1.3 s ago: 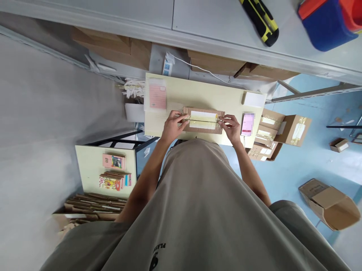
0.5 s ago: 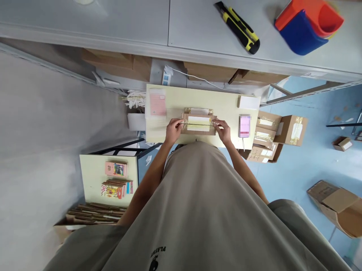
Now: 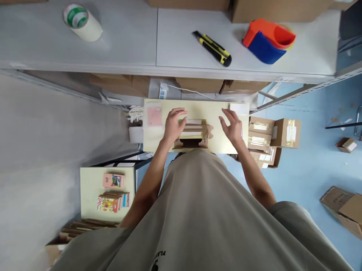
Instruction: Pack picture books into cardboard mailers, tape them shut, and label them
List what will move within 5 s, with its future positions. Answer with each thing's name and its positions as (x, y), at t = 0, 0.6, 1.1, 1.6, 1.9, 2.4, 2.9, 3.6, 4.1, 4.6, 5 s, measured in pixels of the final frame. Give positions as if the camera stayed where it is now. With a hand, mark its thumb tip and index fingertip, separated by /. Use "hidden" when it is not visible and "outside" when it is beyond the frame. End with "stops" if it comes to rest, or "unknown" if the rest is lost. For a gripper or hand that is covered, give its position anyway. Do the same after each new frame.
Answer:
blue and orange tape dispenser: (269, 41) (264, 38) (218, 122) (203, 151) (200, 170) (195, 191) (210, 183) (189, 153) (189, 150) (187, 149) (187, 152)
left hand: (186, 117)/(188, 114) (248, 70)/(252, 60) (213, 137)/(208, 135) (195, 158)/(191, 149) (190, 175)/(190, 167) (182, 194)/(183, 191) (168, 165)/(169, 165) (175, 134)/(174, 137) (178, 132)/(178, 135) (180, 131)/(176, 128) (186, 151)/(178, 135)
right hand: (220, 117)/(219, 109) (262, 35)/(259, 43) (214, 134)/(213, 125) (204, 160)/(205, 150) (203, 180)/(203, 164) (197, 203)/(200, 184) (202, 191)/(220, 184) (185, 158)/(199, 156) (186, 155)/(198, 153) (183, 153)/(196, 152) (182, 158)/(196, 154)

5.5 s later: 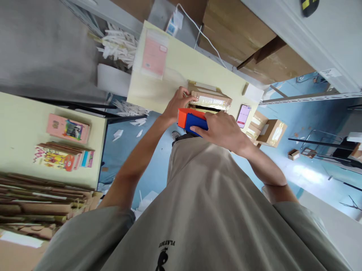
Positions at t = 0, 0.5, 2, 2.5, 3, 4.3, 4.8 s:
small brown cardboard box: (208, 100) (208, 94) (208, 97) (210, 99) (209, 98) (229, 97) (217, 96)
blue and orange tape dispenser: (193, 122) (214, 110) (241, 102) (246, 114) (237, 111) (337, 26) (337, 26)
left hand: (196, 111)/(195, 102) (193, 107)/(194, 96) (195, 91)/(194, 93) (195, 91)/(194, 95) (195, 90)/(193, 95) (232, 73)/(220, 59) unknown
right hand: (191, 127)/(202, 126) (212, 112)/(224, 116) (235, 101)/(246, 108) (241, 113)/(252, 118) (234, 113)/(237, 113) (333, 45)/(345, 32) (219, 109)/(225, 104)

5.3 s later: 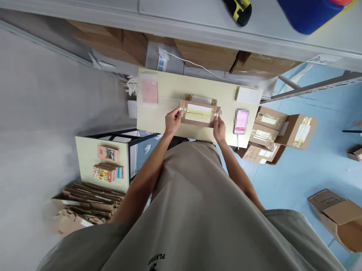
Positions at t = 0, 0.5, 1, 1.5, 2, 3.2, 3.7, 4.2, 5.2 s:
small brown cardboard box: (199, 111) (196, 90) (183, 103) (180, 98) (188, 108) stops
pink book in a translucent sleeve: (149, 90) (149, 90) (149, 90) (149, 90) (149, 90) (149, 90) (154, 91) (130, 83) (183, 103)
left hand: (183, 109)/(182, 117) (171, 106)/(174, 100) (167, 117)/(166, 116) (161, 95)/(162, 88) (174, 107)/(169, 103) (150, 98)/(146, 96) (151, 101)/(150, 96) (118, 78)/(130, 87) (172, 100)/(182, 98)

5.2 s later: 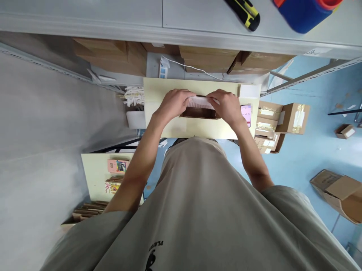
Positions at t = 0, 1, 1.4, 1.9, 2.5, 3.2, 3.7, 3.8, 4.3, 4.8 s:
blue and orange tape dispenser: (305, 13) (305, 13) (305, 13) (305, 13) (305, 13) (305, 13) outside outside (234, 98) (203, 119)
left hand: (188, 100)/(196, 98) (177, 111)/(175, 104) (192, 121)/(185, 103) (184, 109)/(184, 104) (185, 113)/(183, 112) (194, 105)/(187, 94) (281, 38)/(284, 8) (285, 38)/(290, 5) (224, 118)/(219, 113) (195, 128)/(193, 123)
right hand: (209, 98)/(205, 97) (225, 110)/(225, 105) (203, 122)/(207, 111) (215, 111)/(214, 107) (217, 112)/(218, 112) (223, 105)/(223, 104) (295, 3)/outside outside/(306, 4) (234, 108)/(231, 101) (197, 128)/(202, 122)

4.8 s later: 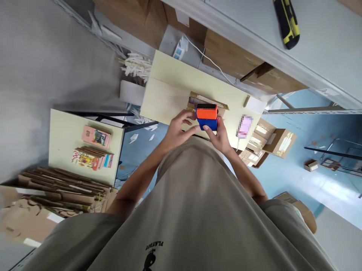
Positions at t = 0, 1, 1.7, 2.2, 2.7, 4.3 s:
small brown cardboard box: (207, 103) (207, 103) (207, 103) (198, 107) (210, 105) (209, 113)
blue and orange tape dispenser: (207, 117) (196, 117) (198, 105) (197, 104) (196, 108) hidden
left hand: (201, 123)/(199, 118) (169, 98)/(171, 105) (192, 103)/(191, 105) (193, 110)/(189, 96) (197, 111)/(201, 106) (193, 109)/(192, 109)
right hand: (203, 125)/(207, 120) (186, 121)/(211, 128) (187, 107)/(206, 109) (187, 106)/(204, 105) (188, 109)/(205, 110) unknown

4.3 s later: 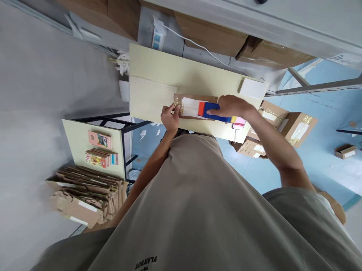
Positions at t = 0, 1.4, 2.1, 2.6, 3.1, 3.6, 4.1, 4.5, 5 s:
small brown cardboard box: (195, 107) (195, 107) (196, 110) (196, 110) (196, 107) (200, 90) (199, 95) stops
blue and orange tape dispenser: hidden (231, 113) outside outside stops
left hand: (177, 105)/(177, 104) (175, 110)/(176, 110) (297, 41)/outside (177, 105)/(170, 99) (178, 107)/(180, 114) (177, 107)/(179, 101) (195, 96)/(198, 83) (233, 94)/(238, 91) (233, 96)/(238, 91)

